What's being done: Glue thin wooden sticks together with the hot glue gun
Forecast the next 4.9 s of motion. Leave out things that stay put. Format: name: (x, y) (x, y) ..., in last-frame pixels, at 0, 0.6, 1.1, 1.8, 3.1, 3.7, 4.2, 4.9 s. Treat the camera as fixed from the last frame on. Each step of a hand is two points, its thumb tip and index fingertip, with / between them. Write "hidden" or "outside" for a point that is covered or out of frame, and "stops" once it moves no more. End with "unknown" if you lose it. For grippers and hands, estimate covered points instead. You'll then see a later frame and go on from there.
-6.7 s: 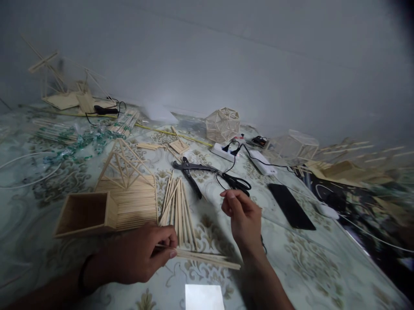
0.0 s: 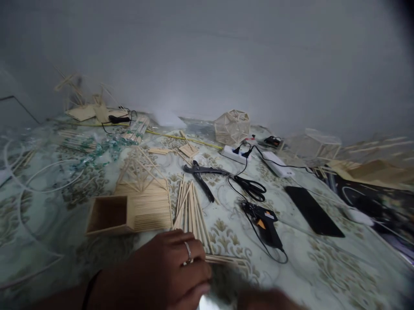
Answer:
left hand: (200, 276)/(202, 286) (134, 162)/(139, 143) (138, 161)/(141, 149) (138, 161)/(141, 150) (134, 147)/(139, 149) stops

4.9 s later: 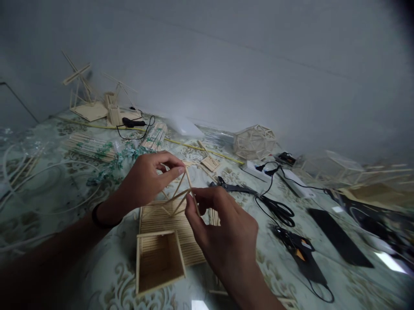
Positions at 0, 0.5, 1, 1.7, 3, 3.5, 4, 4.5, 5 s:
black-handled cutting shears: (228, 188) (228, 188) (228, 188) (228, 188) (273, 187) (277, 295) (264, 282) (255, 259) (264, 208)
short thin wooden stick: (190, 185) (193, 187) (203, 189) outside (268, 262) (293, 293) (305, 297) (280, 282) (211, 179)
left hand: (184, 169)/(186, 172) (184, 170)/(185, 172) (188, 179)/(192, 180) (264, 308)/outside (266, 278)/(253, 279) (290, 302)/(276, 295) outside/(279, 303) (293, 288)/(254, 250) (221, 195)/(218, 174)
right hand: (193, 196)/(192, 197) (196, 193)/(196, 200) (208, 205)/(208, 208) outside (272, 207)/(268, 185) (291, 282)/(280, 257) (286, 288)/(279, 273) (277, 274)/(276, 271) (264, 217)/(271, 224)

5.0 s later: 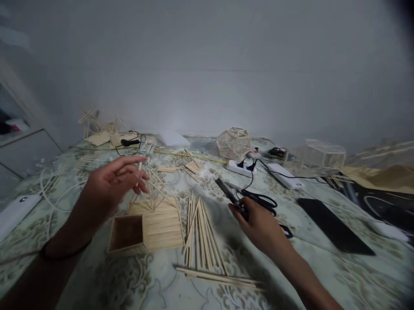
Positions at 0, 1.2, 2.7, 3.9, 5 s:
black-handled cutting shears: (233, 198) hidden (217, 191) stops
short thin wooden stick: (140, 166) (141, 172) (149, 175) stops
left hand: (146, 175)/(149, 164) (144, 164)/(146, 157) (144, 178)/(146, 180) (147, 180)/(151, 179) (148, 179)/(149, 174)
right hand: (228, 205)/(237, 211) (137, 178)/(138, 165) (149, 183)/(148, 171) (185, 163)/(188, 157) (204, 165)/(209, 167)

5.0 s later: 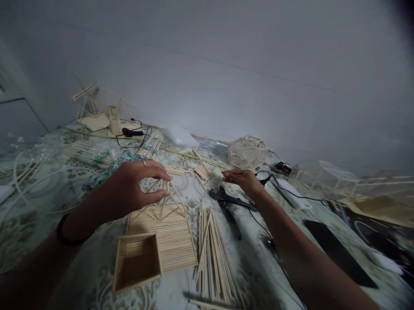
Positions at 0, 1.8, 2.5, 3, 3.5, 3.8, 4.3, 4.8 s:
short thin wooden stick: (169, 187) outside (244, 288) (242, 289) (240, 289) hidden hidden hidden
pair of wooden chopsticks: hidden (237, 273) (270, 307) outside outside outside outside outside
left hand: (167, 189)/(169, 182) outside/(208, 288) (241, 287)/(242, 292) (231, 283)/(240, 294) (236, 288)/(242, 301) (235, 289)/(242, 304) (243, 294)/outside (239, 291)/(246, 304)
right hand: (222, 173)/(223, 175) (247, 287)/(247, 293) (274, 295)/(261, 281) (265, 298)/(243, 239) (261, 296)/(244, 282) (268, 308)/(254, 308) outside/(248, 309) (258, 297)/(250, 298)

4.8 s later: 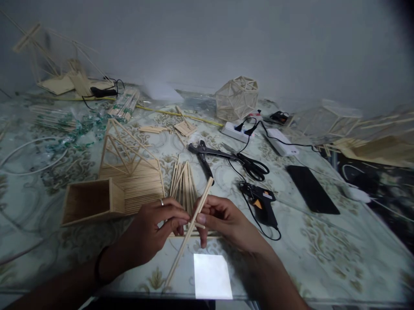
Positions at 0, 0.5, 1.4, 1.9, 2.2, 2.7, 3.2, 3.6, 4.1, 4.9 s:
pair of wooden chopsticks: (190, 231) (192, 221) (183, 227) (195, 274) (198, 255) (191, 238) (193, 225) (191, 233) (192, 232) (188, 234)
pair of wooden chopsticks: (199, 234) (199, 234) (210, 233) (219, 192) (205, 196) (205, 194) (208, 193) (199, 189) (199, 196) (200, 207)
left hand: (187, 218)/(193, 226) (185, 218)/(191, 223) (178, 217)/(179, 220) (192, 261)/(188, 269) (192, 254)/(192, 263) (186, 236)/(188, 241) (186, 228)/(188, 231) (188, 233)/(187, 234) (190, 232)/(187, 232) (187, 228)/(186, 228)
right hand: (196, 219)/(194, 221) (198, 208)/(195, 211) (222, 238)/(219, 236) (212, 196)/(217, 169) (201, 199)/(202, 166) (197, 218)/(197, 191) (213, 189)/(199, 195) (196, 199)/(189, 208) (196, 205)/(191, 199) (201, 219)/(192, 217)

